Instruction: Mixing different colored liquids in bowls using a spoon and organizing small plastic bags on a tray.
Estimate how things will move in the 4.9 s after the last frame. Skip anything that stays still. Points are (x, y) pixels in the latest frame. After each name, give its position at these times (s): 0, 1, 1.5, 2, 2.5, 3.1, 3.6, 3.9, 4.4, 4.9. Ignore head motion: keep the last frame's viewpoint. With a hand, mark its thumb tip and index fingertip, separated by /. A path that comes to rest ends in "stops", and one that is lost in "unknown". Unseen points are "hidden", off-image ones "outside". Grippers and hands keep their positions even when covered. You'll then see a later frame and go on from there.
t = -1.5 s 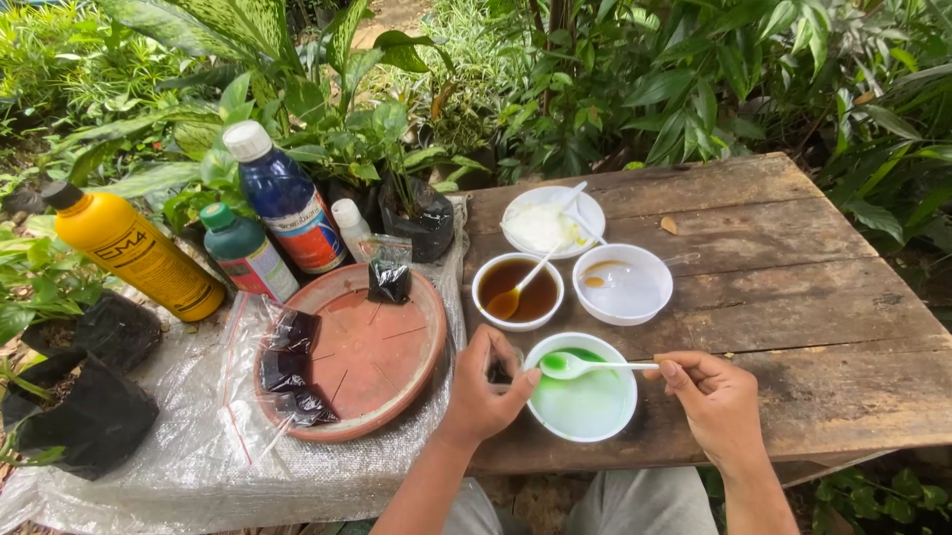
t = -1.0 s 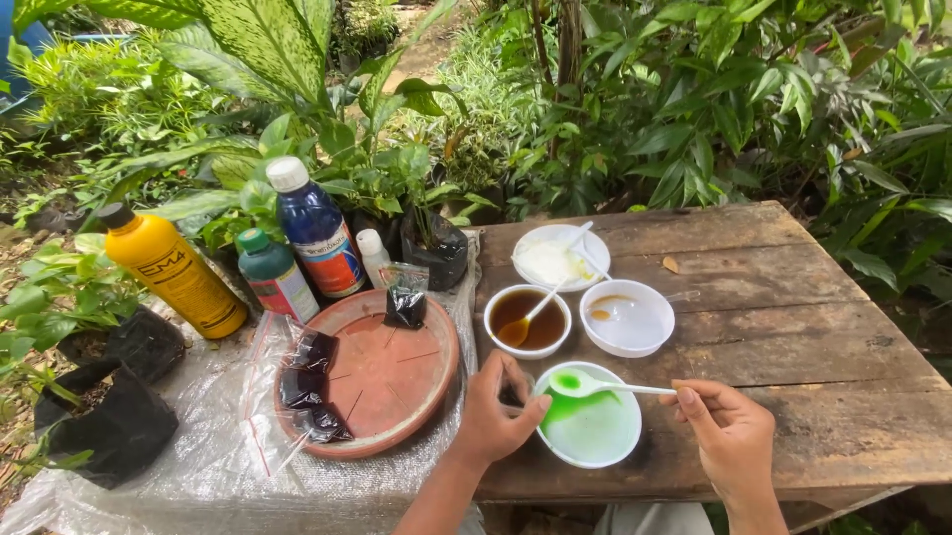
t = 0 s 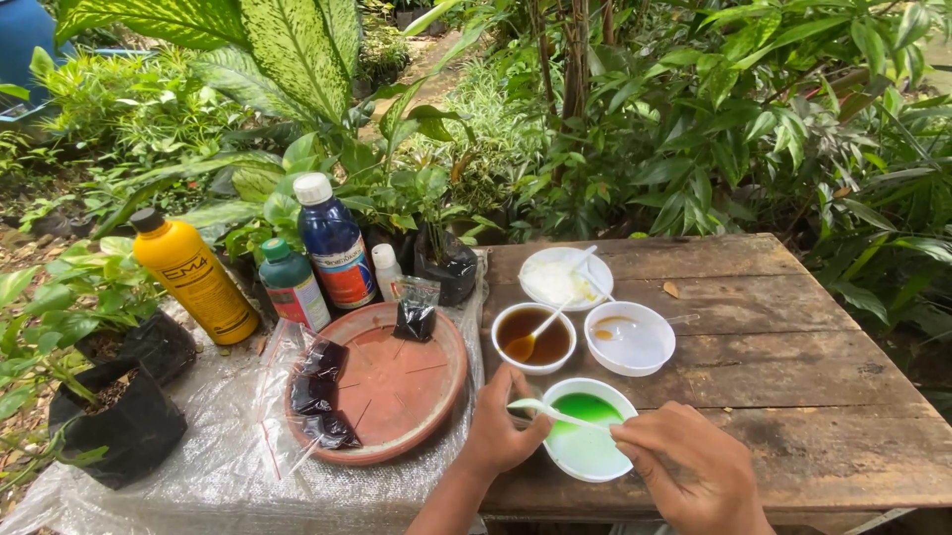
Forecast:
white plastic spoon: (562, 416) (600, 428) (604, 412) (605, 409) (604, 409) (598, 382) (567, 396) (583, 384) (605, 423) (598, 416)
right hand: (622, 444)/(611, 435) (662, 403)/(654, 408) (664, 400)/(658, 405) (666, 399)/(660, 404) (672, 401)/(663, 402) (681, 385)/(674, 381) (628, 422)/(622, 412) (664, 398)/(659, 382) (681, 407)/(667, 413) (660, 405)/(655, 412)

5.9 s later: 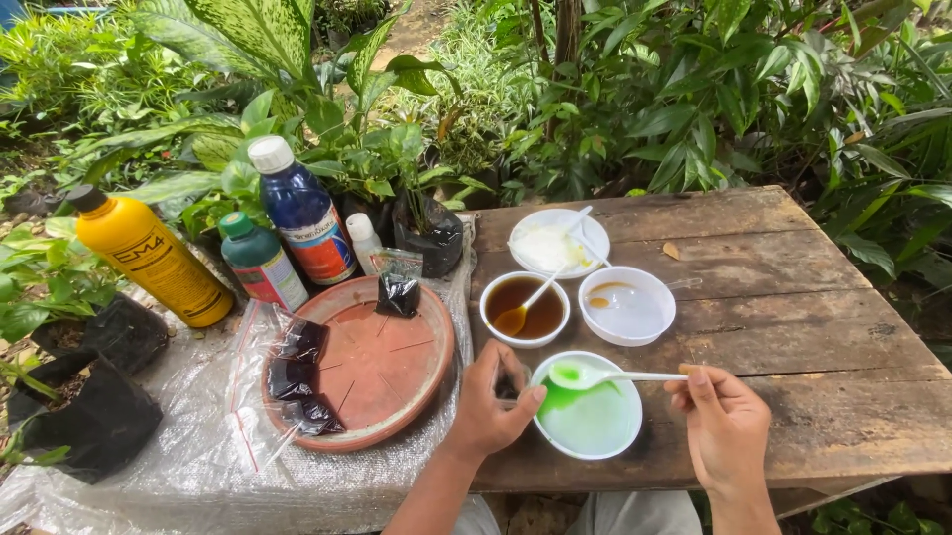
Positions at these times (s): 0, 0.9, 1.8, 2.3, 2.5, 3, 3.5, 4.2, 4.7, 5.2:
white plastic spoon: (610, 376) (543, 384) (602, 394) (598, 380) (599, 380) (613, 364) (563, 370) (585, 360) (603, 395) (598, 385)
right hand: (696, 372)/(680, 368) (608, 407)/(598, 398) (672, 365)/(659, 370) (670, 368)/(657, 367) (675, 366)/(660, 368) (706, 356)/(691, 352) (642, 378)/(634, 364) (684, 364)/(669, 347) (681, 374)/(664, 376) (672, 376)/(658, 375)

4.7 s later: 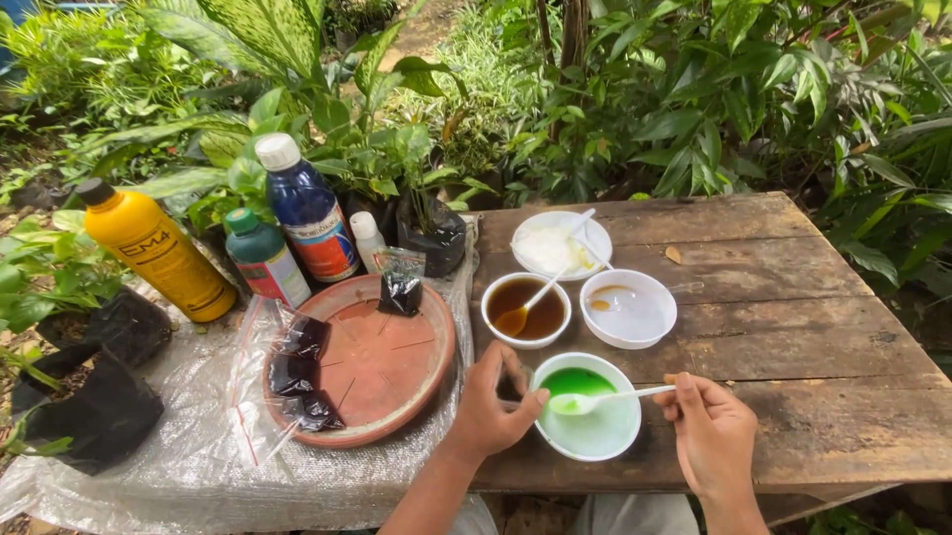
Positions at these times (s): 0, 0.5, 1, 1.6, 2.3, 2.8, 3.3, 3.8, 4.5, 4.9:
white plastic spoon: (604, 398) (598, 388) (602, 387) (584, 361) (587, 357) (610, 406) (596, 386) (599, 395) (611, 382) (597, 353)
right hand: (682, 379)/(665, 380) (673, 380)/(659, 379) (681, 383)/(667, 378) (675, 370)/(665, 357) (674, 362)/(660, 351) (684, 377)/(664, 382) (668, 381)/(657, 377) (676, 380)/(659, 381) (701, 371)/(682, 369) (702, 359)/(681, 351)

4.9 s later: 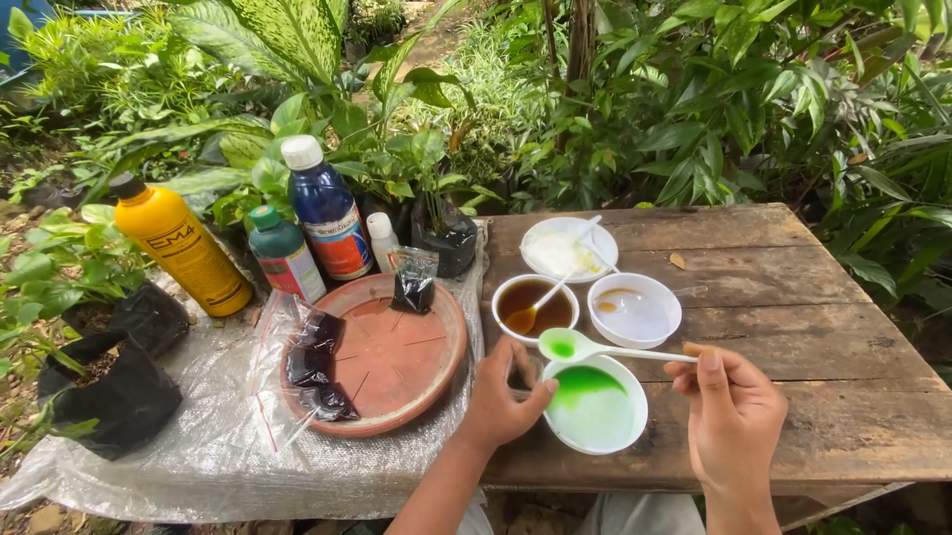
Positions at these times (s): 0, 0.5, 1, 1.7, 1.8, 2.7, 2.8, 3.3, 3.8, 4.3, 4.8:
white plastic spoon: (607, 349) (572, 375) (608, 349) (610, 389) (612, 384) (612, 362) (595, 368) (558, 386) (628, 392) (610, 386) (610, 379)
right hand: (708, 354)/(688, 347) (649, 397)/(638, 384) (705, 373)/(686, 361) (684, 374)/(667, 382) (683, 375)/(670, 379) (708, 364)/(689, 363) (691, 366)/(672, 364) (623, 430)/(617, 417) (706, 369)/(687, 375) (685, 370)/(672, 375) (688, 373)/(672, 375)

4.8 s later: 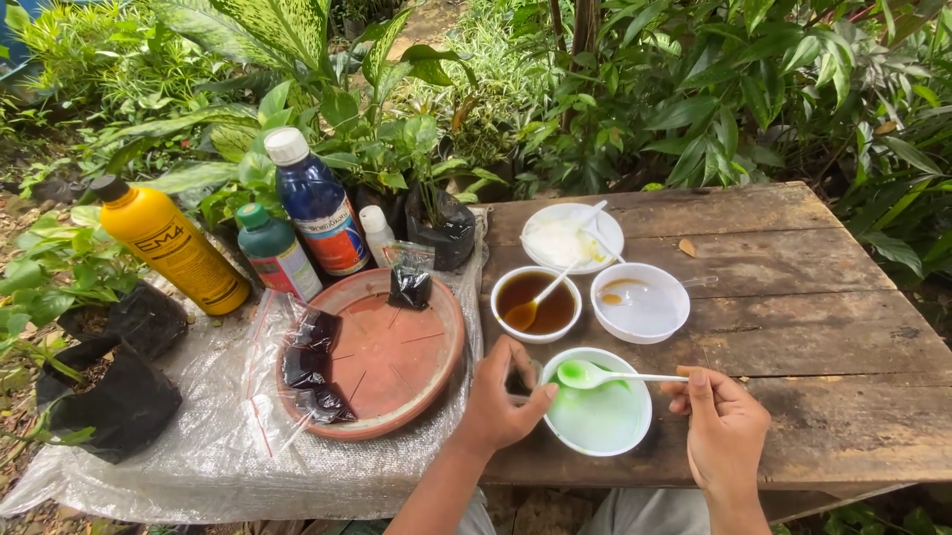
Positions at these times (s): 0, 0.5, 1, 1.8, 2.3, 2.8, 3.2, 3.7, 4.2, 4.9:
white plastic spoon: (614, 376) (623, 365) (567, 373) (624, 398) (614, 380) (614, 381) (614, 384) (611, 379) (617, 374) (564, 395)
small plastic bag of dark liquid: (518, 380) (517, 380) (517, 383) (518, 381) (518, 381) (519, 382) (510, 377) (509, 403) stops
left hand: (552, 386)/(527, 375) (553, 385)/(526, 376) (554, 387)/(535, 372) (554, 386)/(527, 374) (554, 385)/(527, 374) (556, 386)/(529, 375) (545, 377)/(517, 372) (543, 403)/(520, 393) (551, 403)/(525, 393) (554, 404)/(528, 385)
right hand: (696, 370)/(679, 371) (723, 369)/(703, 365) (648, 405)/(639, 386) (696, 368)/(677, 373) (688, 368)/(677, 373) (696, 371)/(680, 374) (692, 367)/(675, 371) (689, 364)/(671, 367) (700, 363)/(683, 364) (645, 415)/(628, 409)

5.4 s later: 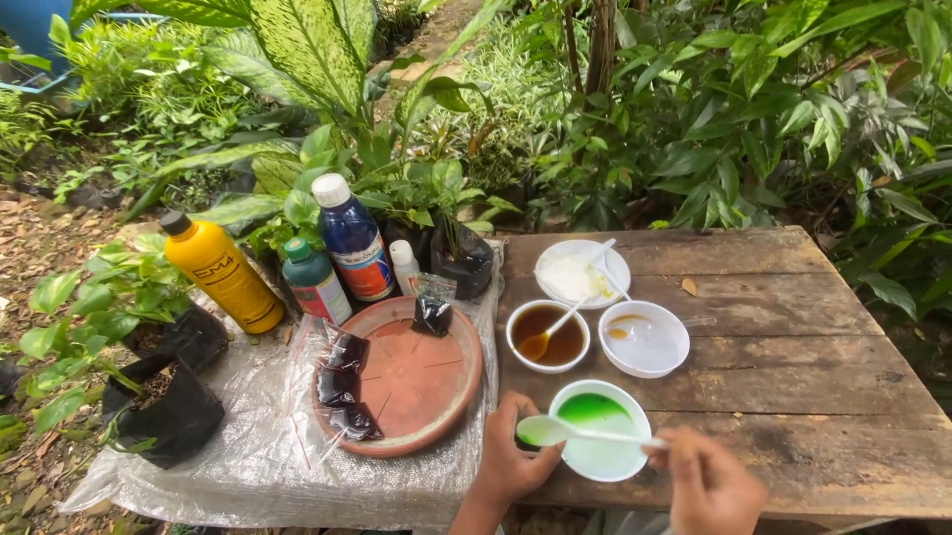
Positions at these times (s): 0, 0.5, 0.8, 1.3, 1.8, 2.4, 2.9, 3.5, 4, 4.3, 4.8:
white plastic spoon: (583, 434) (616, 424) (613, 418) (614, 413) (611, 416) (571, 438) (586, 431) (617, 426) (615, 413) (620, 414) (587, 431)
right hand: (680, 437)/(665, 430) (688, 406)/(668, 410) (684, 404)/(667, 408) (683, 408)/(667, 410) (701, 423)/(681, 417) (640, 469)/(626, 459) (669, 452)/(651, 445) (689, 407)/(671, 413) (686, 408)/(669, 410) (700, 414)/(682, 413) (674, 459)/(657, 444)

